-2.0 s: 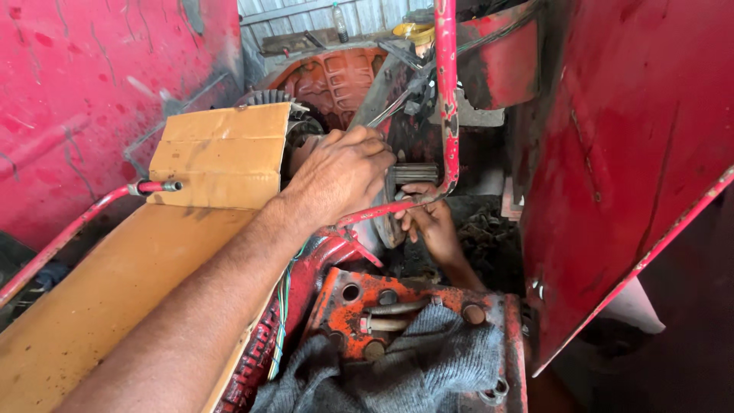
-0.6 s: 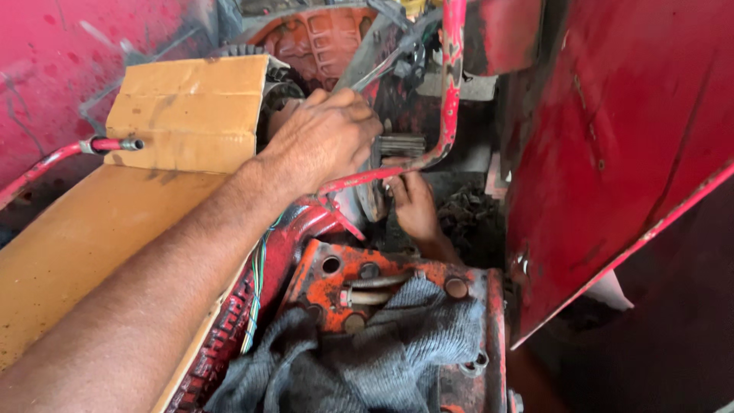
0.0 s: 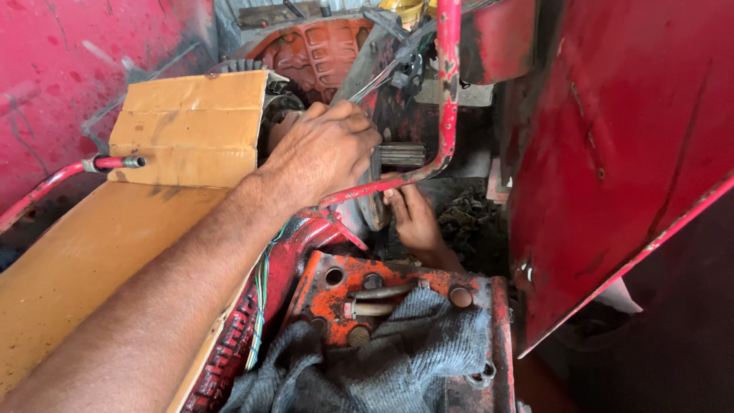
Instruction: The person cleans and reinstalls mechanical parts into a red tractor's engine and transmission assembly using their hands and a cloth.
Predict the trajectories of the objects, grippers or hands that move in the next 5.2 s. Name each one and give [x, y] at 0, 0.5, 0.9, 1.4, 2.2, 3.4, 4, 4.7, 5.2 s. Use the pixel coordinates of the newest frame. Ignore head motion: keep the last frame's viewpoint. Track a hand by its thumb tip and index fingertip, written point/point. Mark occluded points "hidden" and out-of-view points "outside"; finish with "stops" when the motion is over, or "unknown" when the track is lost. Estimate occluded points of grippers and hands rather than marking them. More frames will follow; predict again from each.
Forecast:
right hand: [389, 194]/[386, 187] [391, 183]/[387, 182] [391, 183]/[386, 178] [388, 182]/[384, 170] [392, 194]/[390, 198] [390, 192]/[389, 190] stops

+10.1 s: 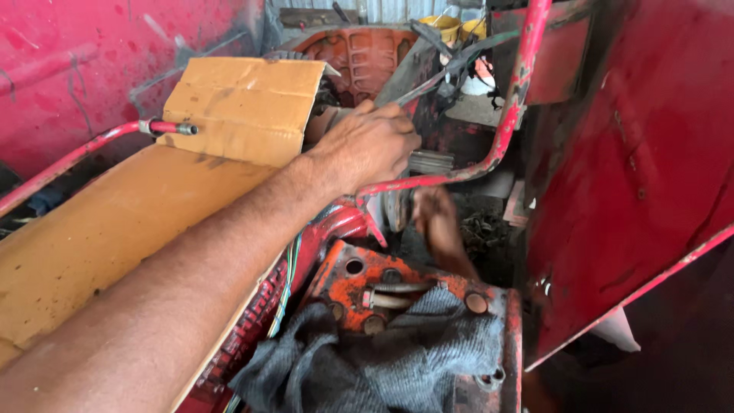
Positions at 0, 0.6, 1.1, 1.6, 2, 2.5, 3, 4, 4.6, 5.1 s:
left hand: [403, 159]/[403, 150] [402, 160]/[407, 148] [403, 157]/[406, 148] [401, 159]/[406, 147] [400, 161]/[401, 150] [402, 161]/[402, 151] [403, 160]/[403, 151] [402, 161]/[406, 152] [375, 174]/[403, 155] [381, 175]/[402, 164]

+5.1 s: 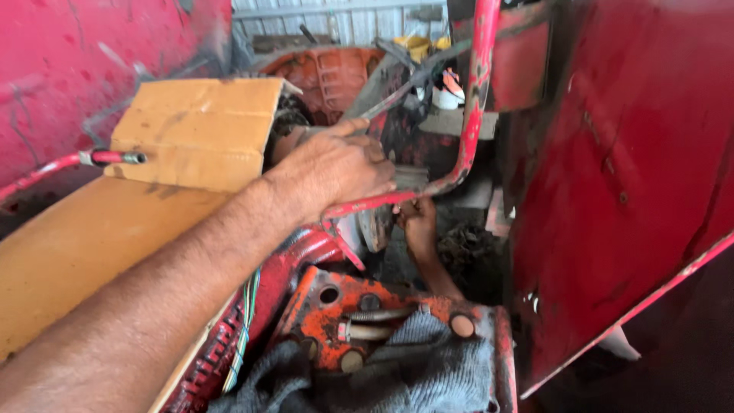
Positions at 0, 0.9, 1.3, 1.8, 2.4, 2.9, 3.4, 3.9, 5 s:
small metal hex bolt: [397, 210] [397, 210] [398, 207] [397, 211] [395, 216] [393, 222] [398, 208] hidden [389, 224]
left hand: [351, 195]/[372, 182] [379, 188]/[368, 180] [384, 186]/[369, 179] [381, 185]/[369, 179] [378, 185]/[370, 177] [368, 185]/[370, 176] [377, 182]/[366, 179] [366, 190]/[366, 181] [369, 185]/[370, 176]

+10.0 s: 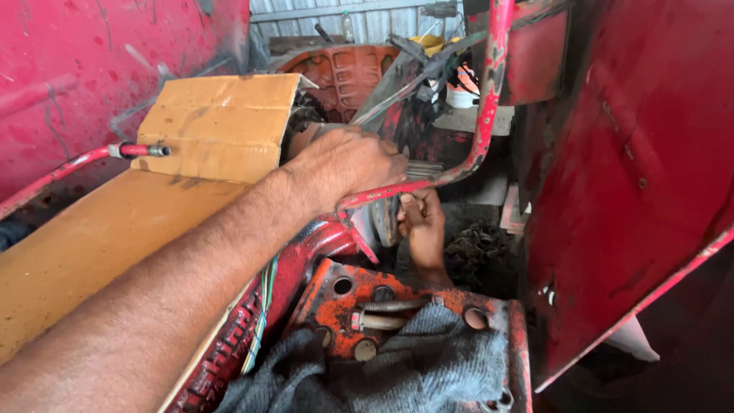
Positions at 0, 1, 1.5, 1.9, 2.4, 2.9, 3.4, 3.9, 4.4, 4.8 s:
small metal hex bolt: [401, 208] [408, 205] [414, 197] [408, 213] [413, 200] [413, 204] [412, 203] [401, 223] [403, 222] [404, 211]
left hand: [379, 177]/[384, 169] [381, 175]/[386, 166] [379, 181]/[382, 173] [376, 179]/[384, 169] [386, 178]/[386, 170] [375, 179]/[384, 169] [360, 191]/[384, 170] [370, 183]/[386, 169] [378, 179]/[386, 171] [378, 177]/[384, 169]
right hand: [407, 203]/[405, 204] [416, 194]/[414, 194] [414, 197]/[411, 204] [412, 200]/[411, 201] [412, 204]/[412, 205] [412, 207]/[411, 210] [411, 206]/[411, 210] [406, 222]/[403, 219] [405, 217]/[405, 213] [407, 215]/[406, 215]

